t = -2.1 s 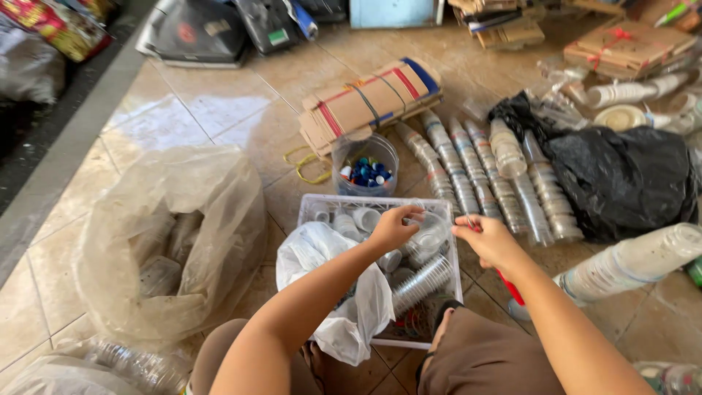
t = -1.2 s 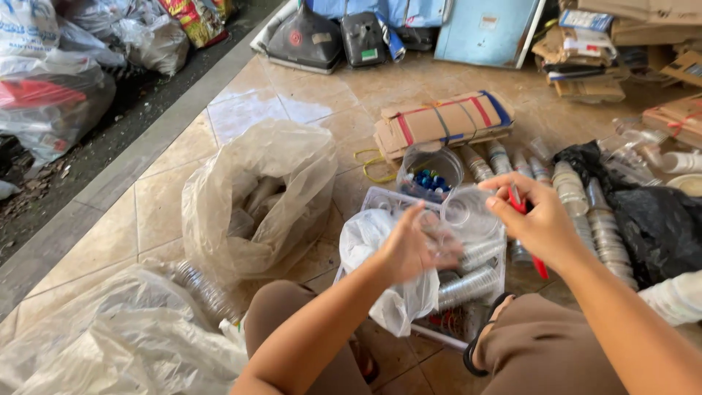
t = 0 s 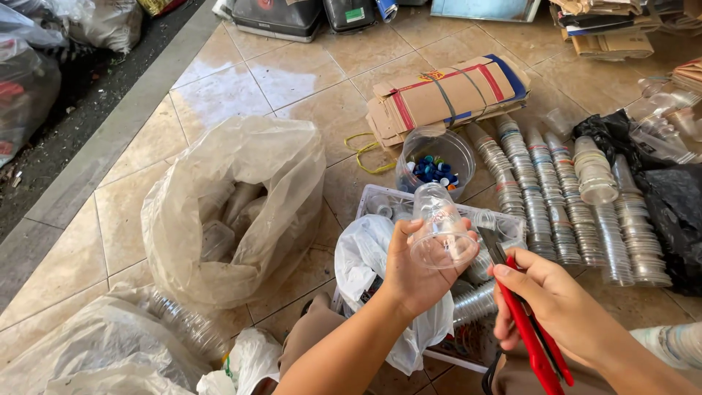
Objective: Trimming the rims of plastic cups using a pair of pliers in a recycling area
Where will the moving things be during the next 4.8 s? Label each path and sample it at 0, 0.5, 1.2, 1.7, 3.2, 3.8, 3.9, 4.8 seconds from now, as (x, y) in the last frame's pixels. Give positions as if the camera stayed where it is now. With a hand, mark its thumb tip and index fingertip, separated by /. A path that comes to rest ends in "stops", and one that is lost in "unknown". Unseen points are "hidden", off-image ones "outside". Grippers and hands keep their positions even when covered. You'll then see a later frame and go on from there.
red-handled cutter: (523, 313) (536, 333) (531, 330) (546, 334) (539, 326) (537, 324) (533, 323) (526, 319)
left hand: (416, 223)/(448, 209) (422, 221)/(451, 201) (423, 223)/(449, 209) (437, 240)/(446, 207) (449, 236)/(448, 203) (447, 227)/(450, 206) (444, 224)/(444, 204) (442, 221)/(440, 205)
right hand: (502, 268)/(491, 282) (497, 277)/(488, 257) (504, 256)/(487, 274) (511, 256)/(498, 277) (511, 253)/(498, 275) (508, 254)/(497, 275) (506, 257)/(496, 277) (498, 257)/(491, 275)

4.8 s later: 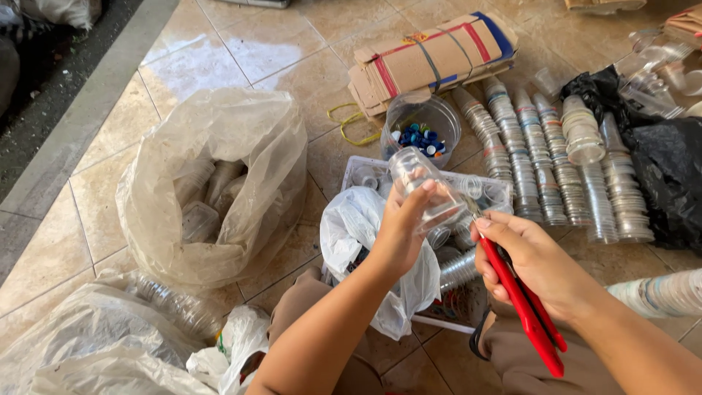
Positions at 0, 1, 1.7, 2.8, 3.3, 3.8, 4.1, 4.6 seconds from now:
red-handled cutter: (512, 285) (519, 280) (524, 275) (523, 281) (520, 280) (512, 280) (508, 277) (504, 276)
clear plastic cup: (426, 191) (418, 176) (422, 182) stops
left hand: (427, 188)/(425, 172) (416, 187)/(402, 156) (415, 188)/(410, 164) (418, 187)/(407, 166) (431, 194)/(410, 169) (435, 193)/(406, 169) stops
right hand: (485, 224)/(478, 242) (486, 212)/(478, 234) (495, 206)/(486, 227) (488, 216)/(478, 237) (487, 216)/(478, 237) (480, 220)/(476, 238) (478, 221)/(473, 237) (472, 224)/(468, 240)

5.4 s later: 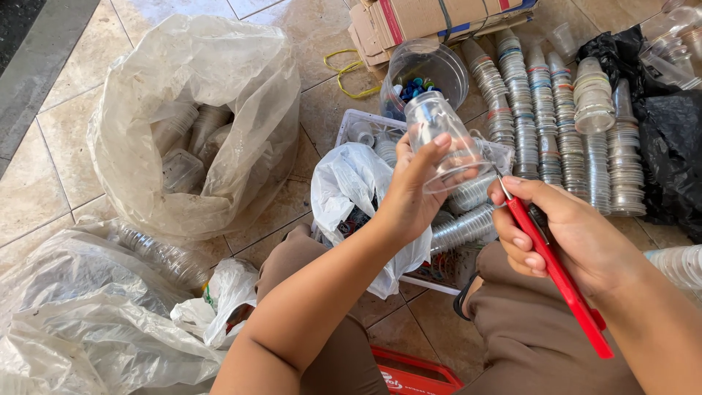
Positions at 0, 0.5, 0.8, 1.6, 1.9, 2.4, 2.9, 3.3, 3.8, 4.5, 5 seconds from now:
red-handled cutter: (547, 258) (540, 261) (536, 259) (531, 255) (524, 255) (543, 252) (535, 251) (531, 253) (527, 253) (533, 261) (529, 261)
clear plastic cup: (445, 142) (448, 146) (448, 147) (435, 131) (437, 134) (455, 146) (446, 142) (450, 146) (447, 142) (433, 122) (437, 133)
left hand: (439, 144)/(431, 123) (449, 153)/(436, 128) (452, 154)/(436, 129) (432, 138)/(431, 117) (430, 136)/(437, 119) (452, 149)/(455, 135) (451, 148)/(435, 125) (457, 154)/(441, 133) (459, 157)/(435, 125) (427, 135)/(428, 99) (416, 143)/(431, 110)
right hand: (514, 180)/(500, 204) (508, 184)/(495, 206) (504, 186)/(494, 207) (503, 186)/(494, 206) (496, 195)/(486, 207) (512, 177)/(501, 197) (504, 181)/(496, 202) (503, 184)/(494, 205) (500, 190)/(489, 206) (502, 197)/(492, 218) (494, 200)/(489, 219)

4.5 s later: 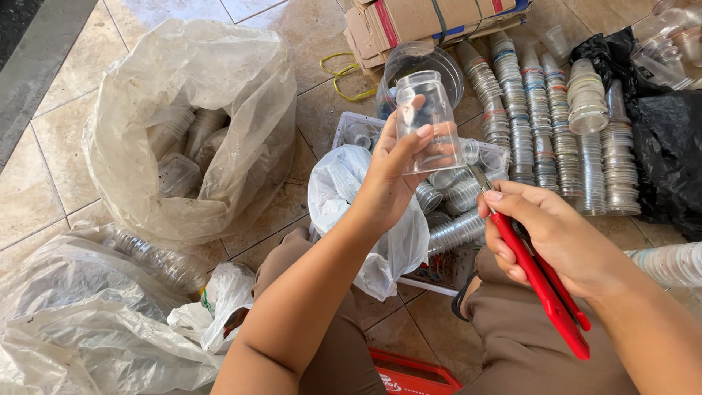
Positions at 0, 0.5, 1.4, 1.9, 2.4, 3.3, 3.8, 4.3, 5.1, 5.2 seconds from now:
red-handled cutter: (528, 261) (524, 261) (524, 258) (512, 249) (508, 247) (531, 240) (532, 229) (527, 229) outside outside
clear plastic cup: (428, 123) (432, 134) (439, 141) (430, 138) (431, 141) (442, 154) (430, 145) (486, 217) outside outside
left hand: (421, 135)/(422, 99) (411, 143)/(425, 111) (425, 142)/(426, 121) (428, 139)/(413, 121) (433, 142)/(409, 125) (412, 127)/(425, 142) (452, 170)/(400, 100) (481, 215)/(486, 156) (460, 195)/(461, 147) (458, 192)/(459, 152)
right hand: (497, 197)/(487, 218) (489, 200)/(484, 220) (492, 186)/(482, 208) (488, 182)/(478, 200) (486, 182)/(476, 200) (521, 161)/(507, 179) (528, 175)/(533, 175) (487, 244)/(506, 199) outside outside

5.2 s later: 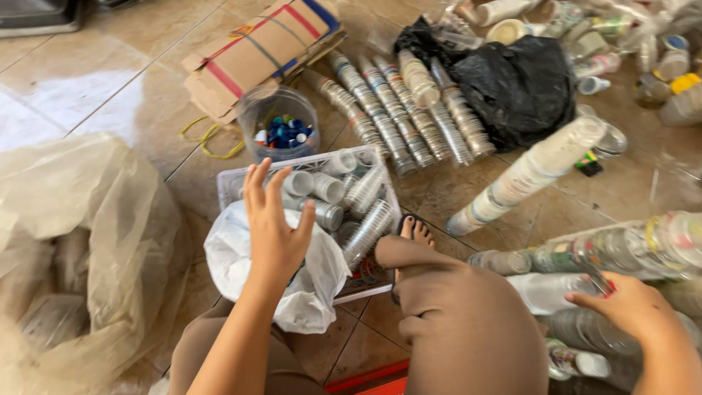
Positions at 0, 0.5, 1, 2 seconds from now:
red-handled cutter: (601, 283) (434, 158) (383, 182) (387, 172)
left hand: (311, 204)/(290, 171) (334, 219)/(327, 212) (333, 221)/(324, 218) (325, 199)/(329, 186)
right hand: (572, 299)/(593, 291) (408, 177)/(424, 140) (355, 189)/(360, 177) (358, 172)/(366, 168)

